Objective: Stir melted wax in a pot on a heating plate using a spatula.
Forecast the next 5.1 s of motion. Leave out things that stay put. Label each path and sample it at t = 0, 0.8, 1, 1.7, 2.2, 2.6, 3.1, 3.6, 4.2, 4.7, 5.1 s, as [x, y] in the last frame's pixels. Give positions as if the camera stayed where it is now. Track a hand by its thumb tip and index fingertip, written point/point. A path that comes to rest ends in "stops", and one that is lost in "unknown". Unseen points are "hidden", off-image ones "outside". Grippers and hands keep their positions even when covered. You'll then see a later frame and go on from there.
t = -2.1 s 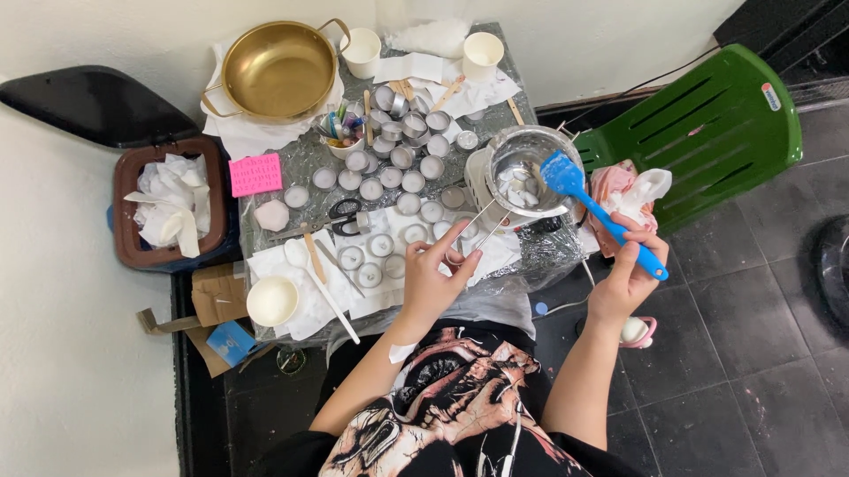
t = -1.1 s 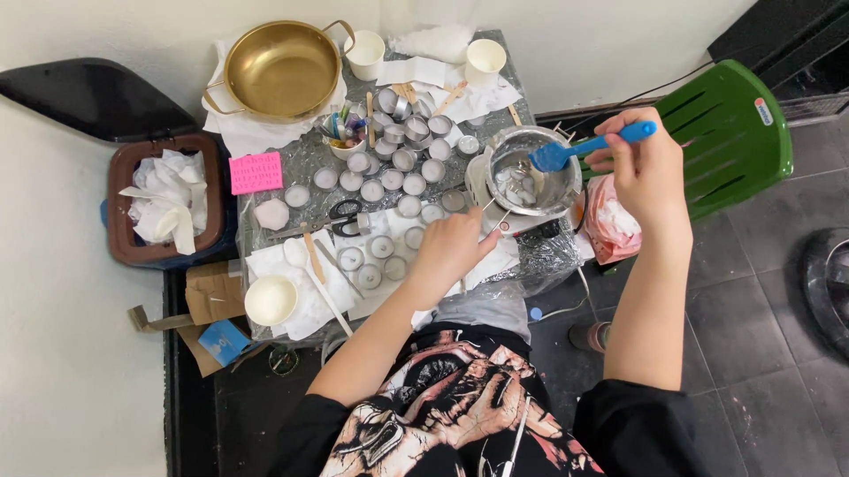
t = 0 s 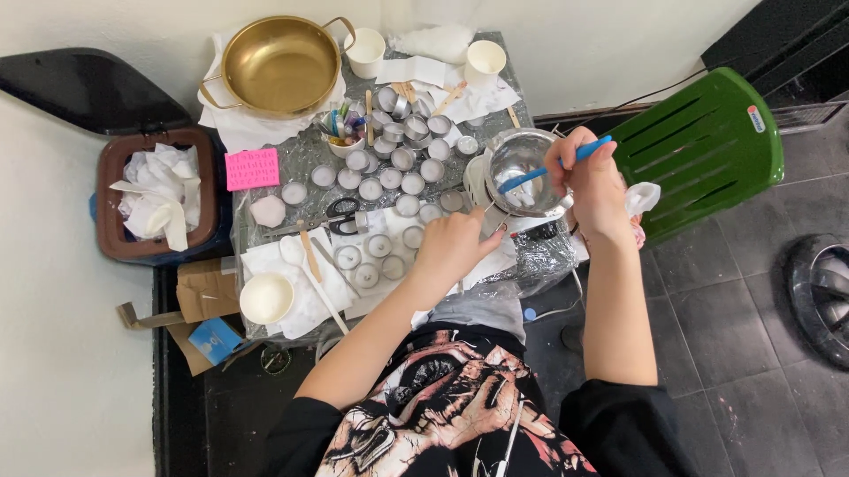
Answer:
blue silicone spatula: [552, 167] [563, 141] [569, 148] [562, 141] [591, 162] [583, 180] [545, 169] [539, 136] [595, 179] [591, 197] [563, 190]
left hand: [501, 234]/[474, 225] [496, 227]/[480, 204] [491, 223]/[477, 204] [494, 221]/[475, 203] [493, 221]/[476, 198] [494, 222]/[478, 199] [498, 223]/[481, 201] [498, 223]/[480, 201] [493, 225]/[472, 203] [483, 253]/[472, 221] [484, 255]/[497, 240]
right hand: [614, 145]/[570, 167] [577, 136]/[579, 143] [583, 127]/[582, 138] [557, 96]/[569, 106] [624, 114]/[627, 132] [624, 142]/[614, 159] [561, 129]/[561, 155] [558, 80]/[558, 105] [647, 167]/[633, 171] [682, 199]/[628, 202] [634, 189]/[601, 192]

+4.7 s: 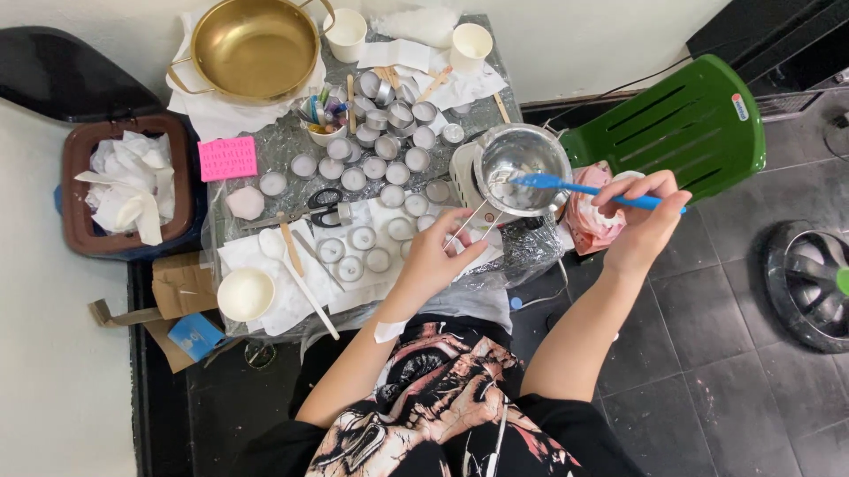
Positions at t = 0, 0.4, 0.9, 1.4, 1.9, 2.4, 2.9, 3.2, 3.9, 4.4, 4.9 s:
blue silicone spatula: [597, 192] [568, 184] [553, 189] [547, 178] [559, 180] [563, 194] [564, 197] [566, 198] [554, 204] [552, 209] [555, 202]
small steel melting pot with wire handle: [523, 170] [521, 173] [511, 169] stops
left hand: [484, 247]/[472, 215] [484, 250]/[496, 233] [442, 217]/[472, 225] [442, 219]/[479, 230] stops
right hand: [692, 197]/[633, 198] [642, 186]/[607, 187] [612, 175]/[591, 184] [595, 161]/[585, 168] [603, 184]/[592, 184] [628, 209]/[609, 204] [629, 212]/[609, 207] [631, 212]/[609, 209] [612, 213]/[600, 210] stops

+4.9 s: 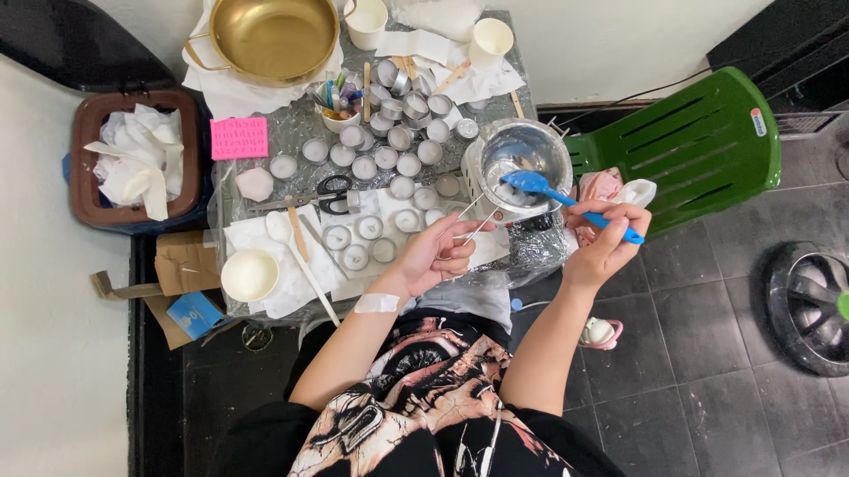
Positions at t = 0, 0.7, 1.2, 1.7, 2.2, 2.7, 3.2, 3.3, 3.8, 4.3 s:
blue silicone spatula: [570, 203] [591, 203] [572, 155] [556, 161] [601, 146] [579, 162] [575, 155] [573, 154] [568, 150] [567, 149]
right hand: [625, 219]/[612, 215] [656, 221]/[645, 213] [599, 106]/[598, 121] [581, 113]/[579, 125] [647, 106]/[637, 119] [617, 110]/[605, 127] [612, 106]/[602, 123] [609, 105]/[599, 123] [599, 102]/[591, 119] [599, 102]/[591, 118]

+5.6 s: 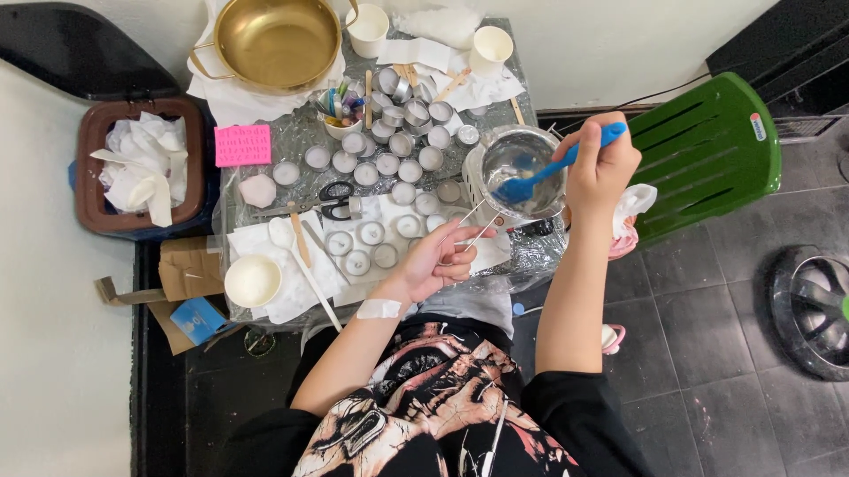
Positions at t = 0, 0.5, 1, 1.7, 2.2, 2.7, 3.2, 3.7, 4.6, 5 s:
blue silicone spatula: [558, 164] [567, 159] [548, 161] [594, 167] [608, 175] [590, 180] [581, 170] [561, 160] [575, 168] [570, 170]
right hand: [592, 118]/[581, 132] [595, 117]/[588, 132] [588, 124]/[575, 137] [670, 142]/[647, 148] [698, 176]/[666, 173] [646, 153]/[626, 156] [641, 155]/[618, 151] [607, 133]/[591, 137] [625, 133]/[605, 140] [622, 132]/[600, 138]

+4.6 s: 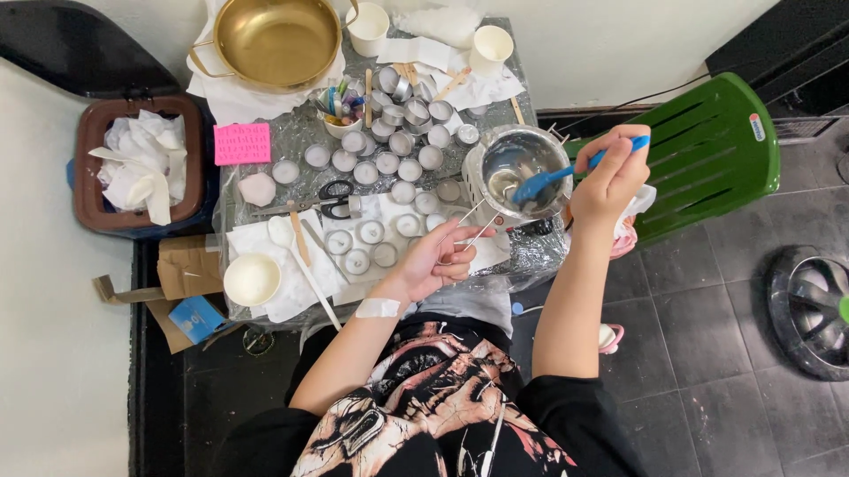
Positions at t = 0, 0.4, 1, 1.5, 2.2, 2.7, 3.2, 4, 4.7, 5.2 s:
blue silicone spatula: [576, 168] [571, 170] [583, 165] [562, 161] [566, 155] [564, 165] [576, 163] [563, 156] [584, 166] [573, 158]
right hand: [626, 134]/[607, 140] [624, 132]/[601, 139] [640, 130]/[618, 138] [611, 123]/[596, 136] [615, 124]/[601, 130] [613, 126]/[597, 134] [621, 126]/[607, 133] [610, 127]/[597, 134] [639, 137]/[617, 139] [623, 135]/[607, 137]

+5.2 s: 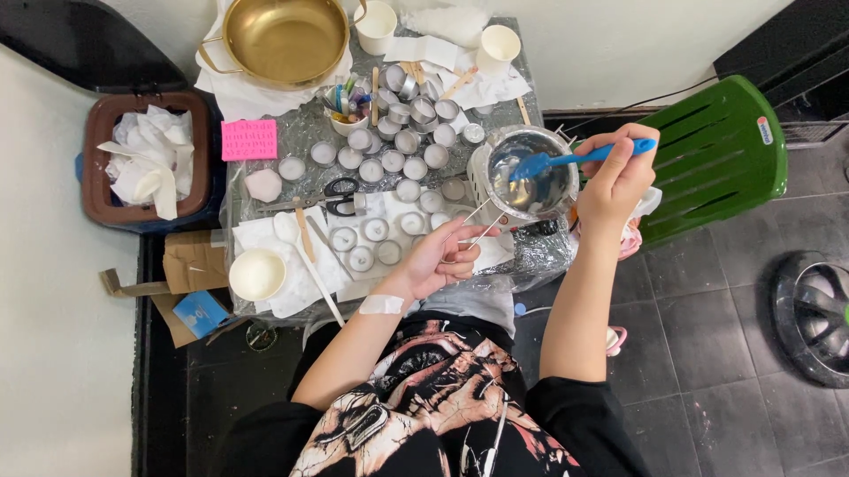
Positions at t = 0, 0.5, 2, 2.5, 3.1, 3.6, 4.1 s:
blue silicone spatula: [578, 158] [569, 163] [565, 168] [586, 175] [587, 169] [547, 195] [577, 181]
left hand: [462, 217]/[498, 235] [462, 216]/[497, 234] [461, 219]/[498, 236] [461, 220]/[496, 238] [460, 235]/[458, 200] [451, 233]/[453, 194] [459, 231]/[458, 200]
right hand: [629, 134]/[613, 137] [619, 138]/[604, 140] [603, 135]/[598, 143] [637, 138]/[618, 147] [613, 156]/[624, 149] [570, 187]/[564, 182] [594, 172]/[592, 169]

